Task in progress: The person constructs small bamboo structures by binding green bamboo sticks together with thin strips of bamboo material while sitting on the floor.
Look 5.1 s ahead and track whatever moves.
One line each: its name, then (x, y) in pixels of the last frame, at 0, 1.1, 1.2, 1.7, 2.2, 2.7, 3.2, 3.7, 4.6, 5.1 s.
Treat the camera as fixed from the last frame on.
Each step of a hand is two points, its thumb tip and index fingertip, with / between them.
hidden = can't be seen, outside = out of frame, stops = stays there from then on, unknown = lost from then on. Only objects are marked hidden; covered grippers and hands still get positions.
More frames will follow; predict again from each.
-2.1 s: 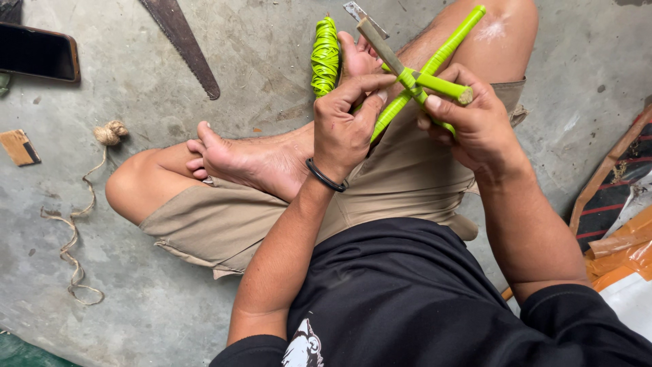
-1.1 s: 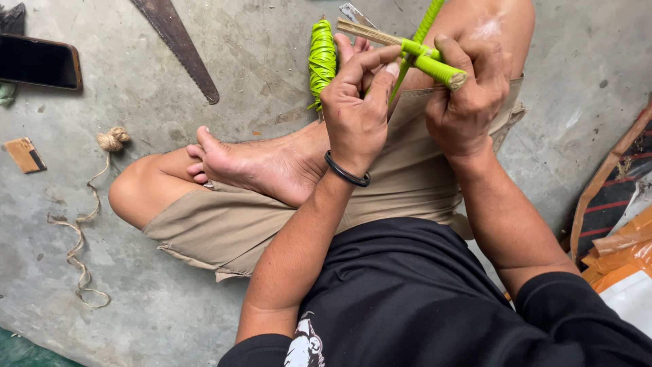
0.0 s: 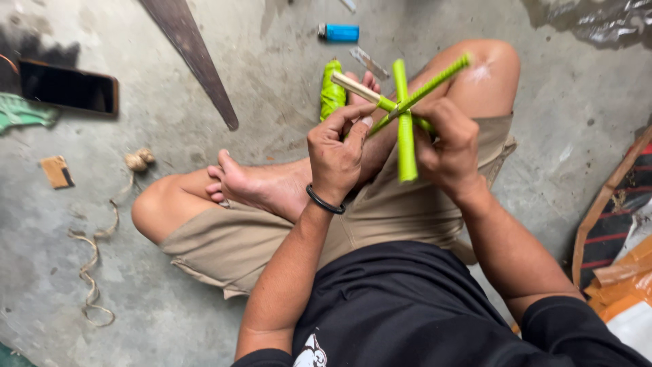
bamboo stick cross wrapped in green strip: (401, 108) (391, 99) (388, 103) (384, 101) (387, 81) (379, 78) (388, 98) (387, 94) (400, 72) (392, 78)
left hand: (365, 122)/(372, 109) (358, 118)/(364, 104) (356, 115)/(361, 102) (357, 112)/(362, 103) (359, 86)/(364, 76) (345, 90)/(354, 75) (347, 99)/(358, 87) (346, 106)/(355, 90) (359, 86)/(366, 70) (358, 87)/(365, 74)
right hand: (418, 123)/(415, 112) (400, 112)/(406, 101) (398, 117)/(398, 105) (402, 114)/(402, 105) (403, 103)/(408, 86) (398, 91)/(405, 83) (399, 102)/(397, 95) (395, 99)/(390, 100) (414, 87)/(420, 71) (398, 91)/(392, 83)

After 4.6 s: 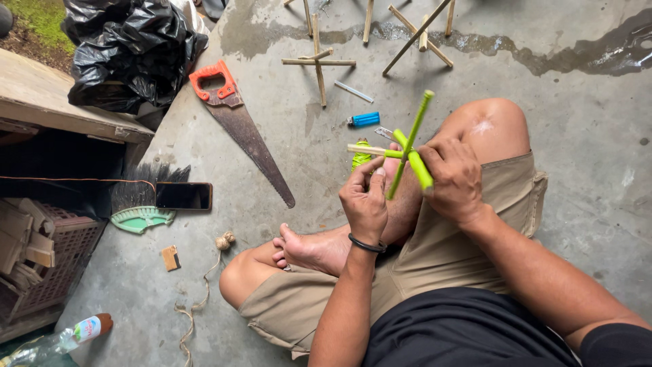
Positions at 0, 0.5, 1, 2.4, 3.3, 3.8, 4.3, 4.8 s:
bamboo stick cross wrapped in green strip: (405, 155) (403, 161) (401, 169) (406, 185) (403, 173) (402, 177) (405, 182) (399, 186)
left hand: (379, 170)/(383, 159) (378, 170)/(381, 161) (380, 174)/(383, 166) (374, 185)/(379, 179) (375, 179)/(370, 173) (375, 179)/(370, 162) (379, 181)/(376, 163) (380, 178)/(384, 154)
right hand: (418, 163)/(418, 151) (412, 169)/(407, 165) (412, 184)/(413, 175) (417, 188)/(414, 183) (422, 184)/(418, 174) (410, 188)/(408, 179) (418, 189)/(415, 191) (415, 194)/(409, 195)

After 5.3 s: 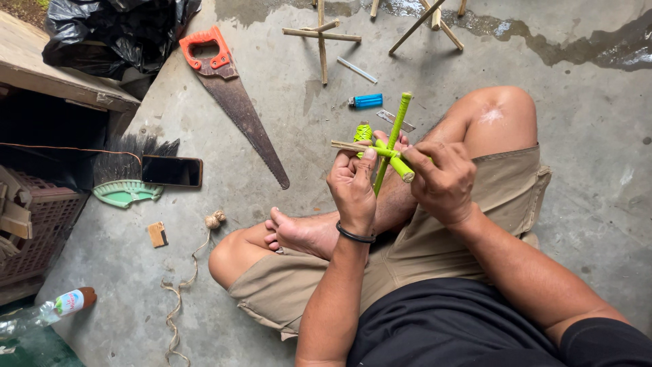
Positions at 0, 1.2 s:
left hand: (369, 151)/(373, 142) (361, 160)/(366, 159)
right hand: (416, 161)/(406, 149) (414, 167)/(418, 158)

